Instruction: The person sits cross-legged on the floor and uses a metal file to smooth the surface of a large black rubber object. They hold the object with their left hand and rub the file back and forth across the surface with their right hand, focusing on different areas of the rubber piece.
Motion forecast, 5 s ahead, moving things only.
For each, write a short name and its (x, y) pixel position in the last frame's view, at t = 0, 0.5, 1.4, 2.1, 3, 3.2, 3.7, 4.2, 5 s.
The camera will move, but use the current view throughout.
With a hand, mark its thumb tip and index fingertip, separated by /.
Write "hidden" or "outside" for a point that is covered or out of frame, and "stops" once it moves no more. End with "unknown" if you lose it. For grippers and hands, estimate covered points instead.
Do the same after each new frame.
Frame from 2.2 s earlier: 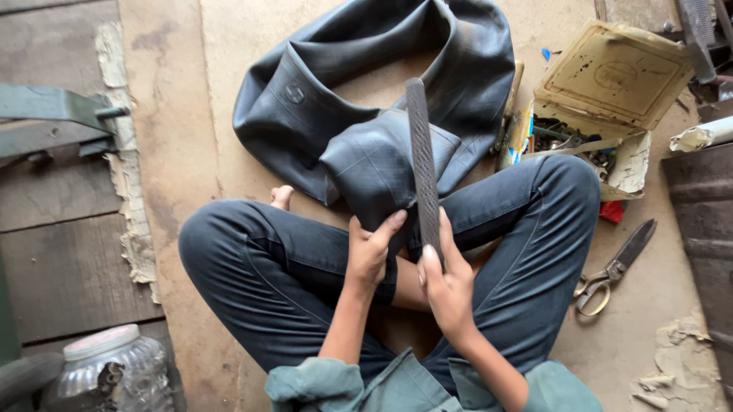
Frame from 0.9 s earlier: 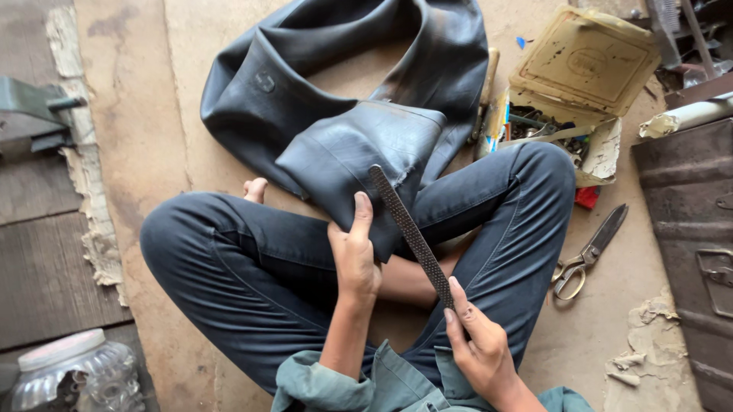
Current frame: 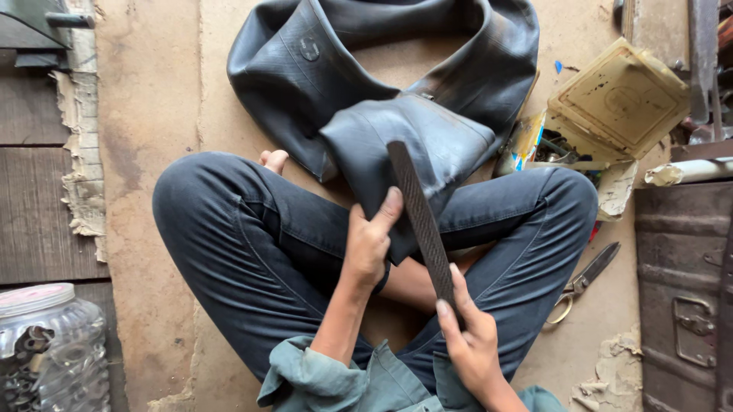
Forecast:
flat metal rasp file: (423, 227) (436, 239) (438, 203) (440, 180) (441, 146) (469, 198) (447, 226) (476, 194) (457, 230)
black rubber inner tube: (384, 112) (381, 114) (393, 111) (392, 114) (378, 121) (374, 116) (368, 113) stops
left hand: (398, 192)/(411, 192) (404, 196)/(418, 197) (421, 204)/(433, 200) (422, 204)/(431, 201) (421, 208)/(431, 204) (425, 223)/(425, 208) (413, 211)/(418, 198) (415, 213)/(419, 206) (414, 213)/(421, 207)
right hand: (442, 303)/(456, 262) (454, 317)/(468, 279) (451, 280)/(467, 239) (449, 263)/(464, 221) (444, 246)/(462, 202) (472, 291)/(492, 247) (464, 300)/(478, 262) (475, 291)/(493, 247) (466, 312)/(481, 268)

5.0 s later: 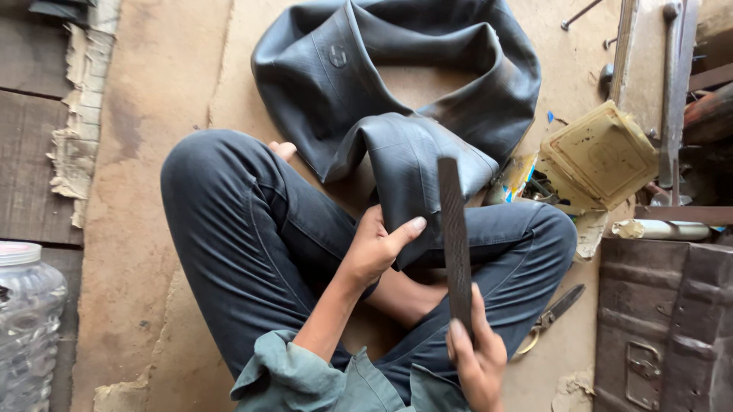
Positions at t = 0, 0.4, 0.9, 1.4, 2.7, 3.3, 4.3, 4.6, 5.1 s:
flat metal rasp file: (456, 246) (441, 158) (449, 210) (460, 253) (452, 235) (443, 231) (443, 225) (425, 205) (440, 253)
black rubber inner tube: (394, 119) (405, 127) (405, 125) (409, 123) (394, 121) (407, 119) (428, 127) (419, 130) (418, 129)
left hand: (424, 222)/(430, 217) (430, 225)/(438, 218) (439, 230)/(444, 224) (443, 233)/(449, 219) (436, 234)/(443, 222) (433, 228)/(440, 216) (432, 233)/(432, 228) (428, 234)/(433, 221) (429, 236)/(432, 221)
right hand: (455, 328)/(475, 286) (442, 256)/(453, 210) (455, 285)/(467, 242) (465, 328)/(477, 285) (439, 308)/(460, 268) (435, 303)/(455, 267) (438, 316)/(457, 273) (429, 287)/(445, 244) (442, 331)/(460, 290)

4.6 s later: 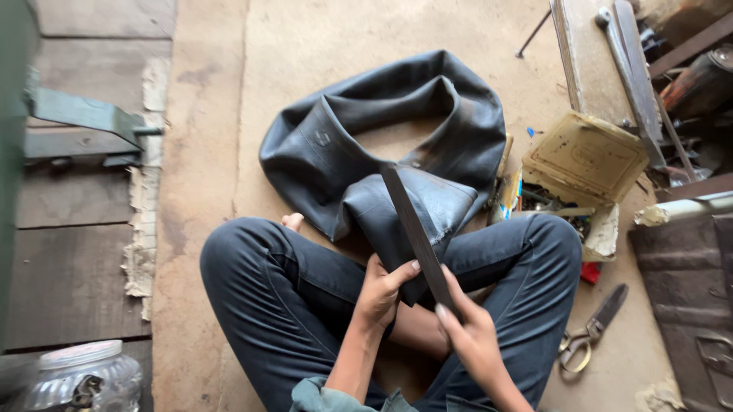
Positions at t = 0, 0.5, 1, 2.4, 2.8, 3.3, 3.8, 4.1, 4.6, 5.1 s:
flat metal rasp file: (417, 238) (442, 279) (440, 250) (439, 263) (438, 266) (433, 207) (431, 201) (440, 221) (439, 173) (436, 178)
black rubber inner tube: (385, 176) (383, 176) (378, 181) (397, 185) (381, 181) (378, 188) (381, 189) (371, 183) stops
left hand: (418, 262)/(421, 250) (419, 264)/(420, 250) (400, 254)/(405, 249) (369, 250)/(368, 227) (380, 262)/(377, 235) (385, 269)/(387, 238) (401, 271)/(406, 248) (392, 266)/(397, 238) (405, 273)/(405, 239) (406, 273)/(407, 243)
right hand: (440, 314)/(446, 269) (463, 355)/(470, 310) (467, 333)/(466, 284) (473, 343)/(474, 298) (474, 344)/(474, 299) (471, 289)/(465, 246) (454, 283)/(457, 243) (455, 305)/(459, 263) (448, 258)/(455, 216) (443, 258)/(451, 218)

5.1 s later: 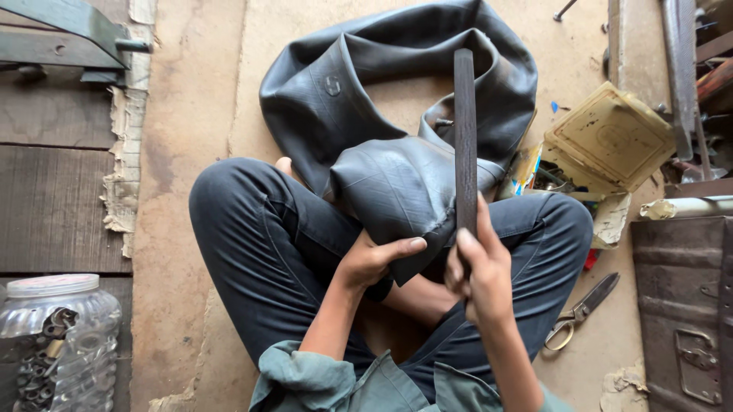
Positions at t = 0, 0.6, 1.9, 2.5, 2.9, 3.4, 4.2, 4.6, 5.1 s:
flat metal rasp file: (465, 147) (477, 137) (476, 157) (476, 182) (454, 176) (469, 218) (457, 162) (478, 262) (480, 258)
black rubber inner tube: (394, 149) (395, 155) (400, 160) (403, 163) (398, 158) (392, 144) (394, 155) (392, 153) (399, 156)
left hand: (420, 247)/(423, 214) (421, 250)/(427, 217) (413, 245)/(418, 202) (414, 250)/(422, 213) (422, 256)/(430, 223) stops
right hand: (462, 235)/(474, 192) (472, 233)/(483, 193) (474, 250)/(482, 205) (481, 267)/(485, 221) (469, 260)/(472, 216) (481, 303)/(486, 257) (470, 248)/(480, 204) (486, 338)/(498, 293) (490, 340)/(502, 296)

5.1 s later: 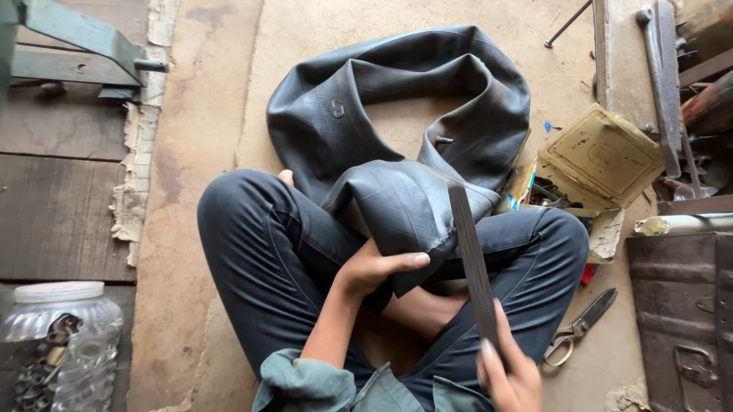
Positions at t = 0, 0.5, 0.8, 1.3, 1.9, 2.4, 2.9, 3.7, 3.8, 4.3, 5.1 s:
flat metal rasp file: (473, 267) (460, 196) (476, 282) (475, 235) (471, 234) (463, 181) (470, 176) (470, 220) (461, 273) (477, 221) (458, 276)
right hand: (483, 348)/(495, 304) (474, 275)/(479, 233) (496, 356)/(497, 310) (486, 327)/(491, 282) (487, 322)/(492, 273) (473, 260)/(478, 220) (468, 251)/(478, 211) (475, 307)/(482, 264) (467, 355)/(477, 306) (482, 305)/(488, 262) (469, 352)/(469, 304)

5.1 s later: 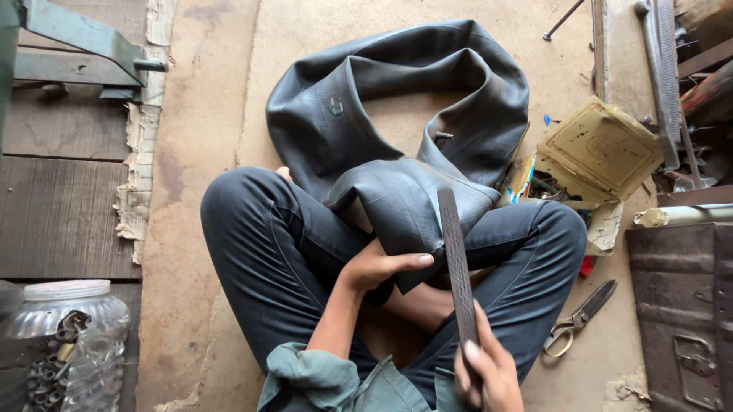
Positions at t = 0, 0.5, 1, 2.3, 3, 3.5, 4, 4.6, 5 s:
flat metal rasp file: (457, 270) (476, 268) (452, 200) (472, 261) (471, 266) (477, 286) (472, 288) (470, 303) (492, 280)
left hand: (426, 262)/(431, 237) (426, 263)/(429, 236) (417, 258)/(421, 222) (422, 256)/(424, 227) (426, 240)/(421, 206) (410, 245)/(410, 209) (407, 244)/(402, 219) (392, 242)/(391, 210) (383, 238)/(387, 211)
right hand: (468, 347)/(468, 298) (488, 338)/(487, 294) (471, 276)/(472, 235) (476, 336)/(482, 291) (481, 346)/(486, 304) (490, 370)/(497, 327) (489, 375)/(495, 330) (490, 389)/(494, 346) (513, 367)/(517, 322)

